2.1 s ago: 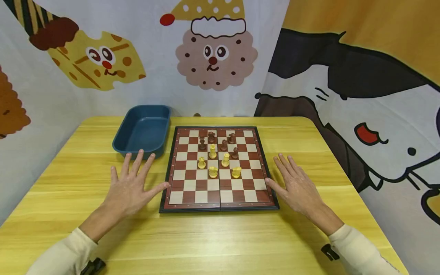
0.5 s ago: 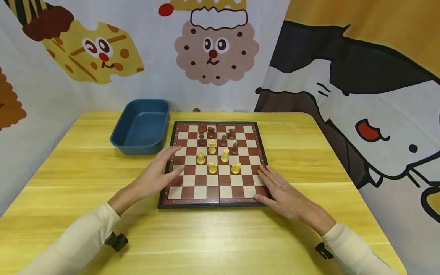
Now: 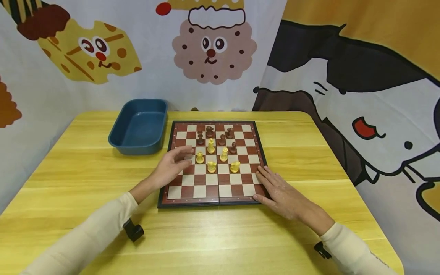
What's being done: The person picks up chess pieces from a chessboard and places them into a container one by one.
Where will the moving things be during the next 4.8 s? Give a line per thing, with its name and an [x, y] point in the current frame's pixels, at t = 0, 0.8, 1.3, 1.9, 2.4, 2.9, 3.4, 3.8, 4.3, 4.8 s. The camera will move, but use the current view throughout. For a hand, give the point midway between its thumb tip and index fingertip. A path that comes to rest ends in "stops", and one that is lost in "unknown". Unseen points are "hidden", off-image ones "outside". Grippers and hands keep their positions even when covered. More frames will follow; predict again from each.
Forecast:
yellow chess bishop: [199, 158] [201, 158] [200, 158] [192, 152] [180, 143] [166, 136] [153, 128] [145, 126] [150, 131] [143, 130]
left hand: [193, 155] [204, 154] [202, 155] [194, 150] [181, 140] [167, 132] [154, 123] [145, 121] [148, 121] [157, 122]

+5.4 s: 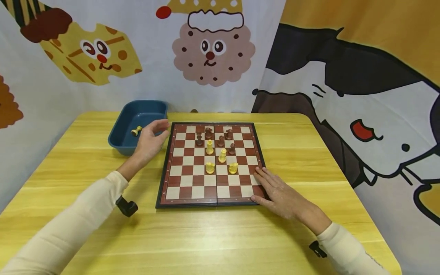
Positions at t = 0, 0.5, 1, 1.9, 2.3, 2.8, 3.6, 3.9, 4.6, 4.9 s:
tall dark brown chess piece: [199, 140] [199, 140] [199, 140] [200, 140] [200, 140] [199, 139] [190, 133] [183, 131] [167, 127] [159, 125]
left hand: [170, 125] [186, 128] [197, 131] [205, 132] [204, 133] [202, 130] [193, 125] [186, 122] [167, 116] [159, 114]

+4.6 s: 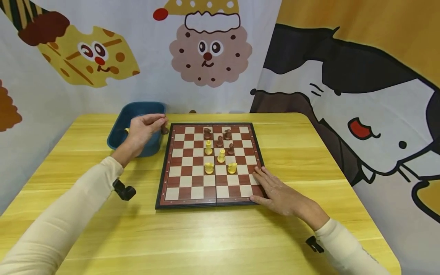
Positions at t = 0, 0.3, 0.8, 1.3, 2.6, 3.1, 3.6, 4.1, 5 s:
tall dark brown chess piece: [164, 128] [157, 126] [147, 122] [154, 117] stops
left hand: [165, 117] [157, 115] [145, 109] [143, 108] [172, 121] [183, 120] [192, 123] [203, 136] [214, 144]

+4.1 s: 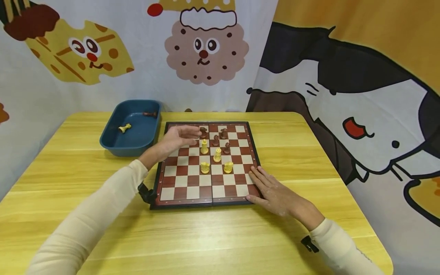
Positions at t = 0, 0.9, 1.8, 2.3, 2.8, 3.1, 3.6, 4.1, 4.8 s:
tall yellow chess piece: [204, 147] [205, 147] [204, 147] [205, 146] [201, 142] [198, 140] [178, 129] [152, 124] [138, 122]
left hand: [199, 135] [209, 144] [207, 143] [208, 142] [204, 138] [202, 136] [180, 124] [154, 118] [138, 115]

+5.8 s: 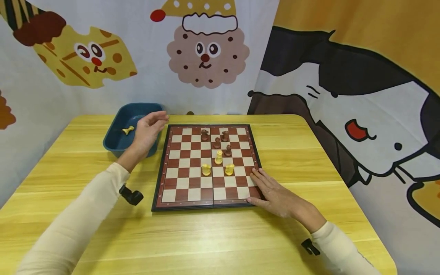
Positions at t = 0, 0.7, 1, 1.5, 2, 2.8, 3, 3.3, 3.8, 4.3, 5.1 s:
dark brown chess knight: [206, 136] [206, 136] [206, 136] [206, 136] [206, 136] [206, 136] [205, 135] [200, 131] [195, 127] [184, 121] [162, 118]
left hand: [167, 115] [191, 125] [196, 124] [203, 129] [208, 131] [208, 131] [208, 129] [204, 126] [200, 123] [188, 116] [164, 113]

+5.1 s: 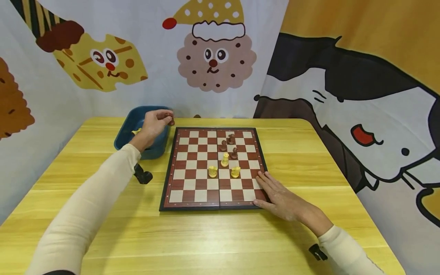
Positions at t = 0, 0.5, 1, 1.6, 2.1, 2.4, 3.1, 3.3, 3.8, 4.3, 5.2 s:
dark brown chess knight: [171, 121] [156, 124] [154, 125] [151, 145] stops
left hand: [173, 116] [158, 117] [156, 119] [153, 116] [162, 118] [166, 120] [181, 133] [188, 141] [205, 161] [212, 168] [217, 169]

